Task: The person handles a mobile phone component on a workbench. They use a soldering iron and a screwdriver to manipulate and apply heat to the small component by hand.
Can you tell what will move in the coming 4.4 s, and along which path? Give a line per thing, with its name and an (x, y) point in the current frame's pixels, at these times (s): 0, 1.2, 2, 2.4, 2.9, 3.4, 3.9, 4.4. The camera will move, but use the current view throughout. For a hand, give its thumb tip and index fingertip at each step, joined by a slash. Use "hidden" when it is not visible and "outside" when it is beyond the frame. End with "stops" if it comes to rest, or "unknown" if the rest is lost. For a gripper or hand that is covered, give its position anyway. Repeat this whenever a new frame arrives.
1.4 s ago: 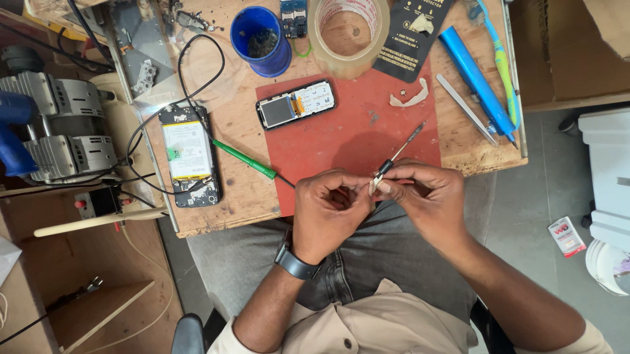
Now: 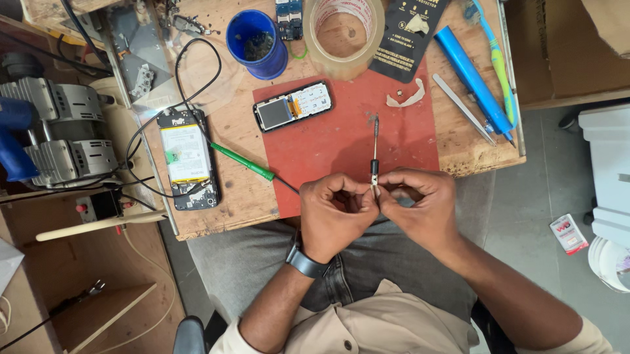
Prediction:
metal soldering iron tip with black collar: (375, 155) (389, 149) (383, 154) (379, 151) (379, 147) (385, 151) (387, 147) (394, 155)
left hand: (373, 192)/(365, 194) (369, 181)/(367, 171) (368, 186)/(364, 179) (368, 183)/(365, 181) (361, 178)/(363, 173) (370, 182)/(365, 186) (374, 184)/(371, 181) (364, 182)/(365, 187)

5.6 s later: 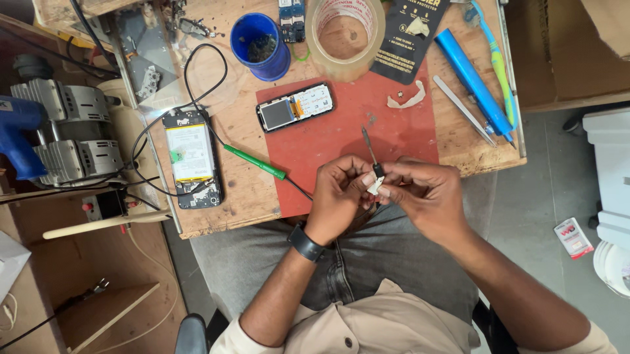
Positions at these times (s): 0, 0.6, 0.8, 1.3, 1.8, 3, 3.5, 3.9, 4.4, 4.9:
metal soldering iron tip with black collar: (374, 159) (396, 149) (392, 151) (390, 154) (381, 150) (395, 154) (393, 154) (392, 156) (392, 152) (396, 152)
left hand: (372, 173)/(373, 179) (373, 190)/(370, 175) (373, 188)/(373, 176) (366, 186)/(374, 180) (370, 178)/(372, 180) (367, 187)/(367, 177) (364, 177)/(366, 180) (366, 172)/(368, 179) (360, 172)/(361, 175) (357, 171)/(361, 173)
right hand: (382, 188)/(380, 174) (384, 177)/(382, 167) (383, 179)/(381, 172) (386, 180)/(383, 175) (379, 184)/(379, 178) (383, 175)/(383, 172) (382, 175)/(379, 177) (381, 176)/(378, 179) (384, 174)/(375, 172) (378, 180)/(376, 176)

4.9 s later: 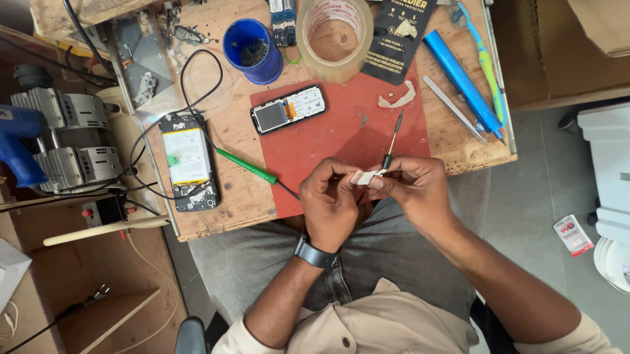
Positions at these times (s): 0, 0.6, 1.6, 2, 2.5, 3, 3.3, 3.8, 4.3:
metal soldering iron tip with black collar: (391, 151) (379, 150) (374, 151) (376, 145) (380, 152) (374, 156) (362, 156) (340, 148) (346, 154)
strip of white masking tape: (365, 178) (363, 176) (359, 180) (369, 171) (365, 183) (370, 183) (364, 191) (351, 215) (387, 149)
left hand: (352, 171)/(356, 173) (352, 168)/(355, 170) (323, 157)/(329, 151) (365, 178)/(364, 164) (363, 181)/(366, 173) (364, 182)/(367, 178) (362, 176)/(360, 181) (336, 166)/(341, 173) (354, 191)/(351, 175)
right hand: (374, 179)/(372, 175) (376, 180)/(370, 168) (375, 178)/(371, 171) (375, 178)/(369, 166) (372, 184)/(370, 176) (372, 188)/(375, 182) (370, 195)/(375, 189) (370, 211)/(364, 212) (394, 151)/(399, 143)

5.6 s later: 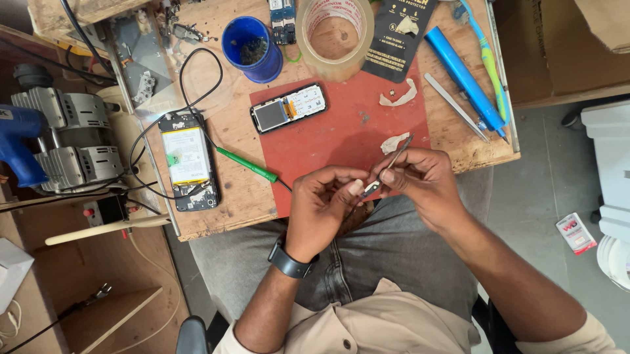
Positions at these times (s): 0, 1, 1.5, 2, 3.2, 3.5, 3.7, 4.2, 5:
metal soldering iron tip with black collar: (388, 167) (391, 160) (389, 161) (388, 161) (388, 160) (391, 156) (392, 153) (406, 142) (397, 141)
small black sleeve piece: (365, 193) (355, 175) (357, 179) (355, 175) (351, 171) (339, 160) (332, 152) stops
tiny cream tape scrap: (372, 187) (370, 178) (369, 181) (368, 178) (369, 179) (371, 176) (373, 173) (366, 166) (367, 163)
left hand: (363, 187)/(365, 176) (358, 179)/(352, 176) (365, 180)/(358, 174) (364, 176)/(364, 166) (353, 172)/(356, 163) (334, 159)/(341, 150) (343, 162)/(349, 148) (366, 175)/(359, 178) (367, 172)/(363, 168)
right hand: (386, 173)/(380, 170) (386, 170)/(380, 166) (383, 169)/(377, 165) (387, 168)/(377, 170) (390, 167)/(378, 169) (390, 164)/(381, 165) (389, 162)/(382, 161) (398, 148)/(390, 148) (396, 146)/(392, 135)

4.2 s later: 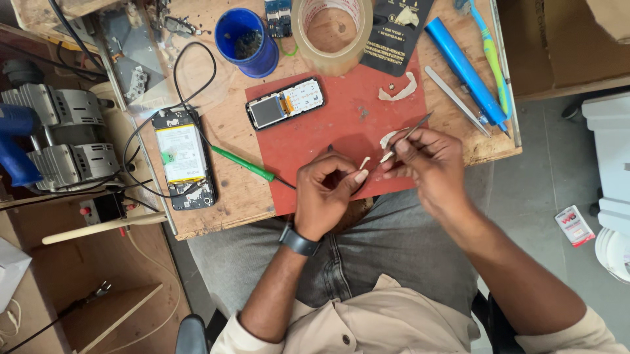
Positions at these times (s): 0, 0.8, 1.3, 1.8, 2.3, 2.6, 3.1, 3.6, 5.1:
tiny cream tape scrap: (364, 162) (365, 159) (374, 168) (425, 105) (432, 103) stops
right hand: (396, 144)/(388, 144) (395, 142)/(391, 130) (383, 159)/(382, 155) (438, 119)/(431, 108) (375, 166)/(373, 149) (396, 144)/(396, 142) (384, 165)/(378, 162) (377, 172)/(378, 151) (381, 173)/(387, 158)

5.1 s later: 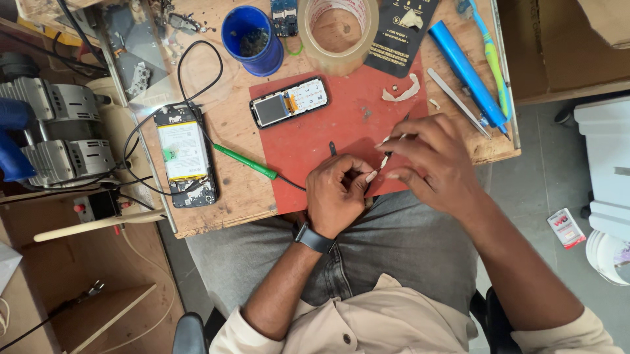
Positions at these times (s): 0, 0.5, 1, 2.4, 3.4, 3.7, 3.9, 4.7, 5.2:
metal soldering iron tip with black collar: (395, 141) (395, 141) (395, 141) (406, 145) (345, 189) (318, 202) (319, 203) (328, 201) (330, 199)
left hand: (369, 174)/(362, 172) (367, 174)/(363, 171) (370, 174)/(363, 171) (378, 159)/(399, 135) (362, 190)/(359, 174) (341, 192)/(346, 179) (343, 192)/(349, 183) (347, 195)/(350, 182) (349, 194)/(352, 181)
right hand: (383, 171)/(390, 156) (380, 170)/(390, 159) (379, 171)/(383, 164) (400, 181)/(401, 169) (393, 173)/(390, 161) (369, 182)/(367, 171) (370, 179)/(368, 168) (372, 187)/(368, 176) (370, 189)/(369, 179)

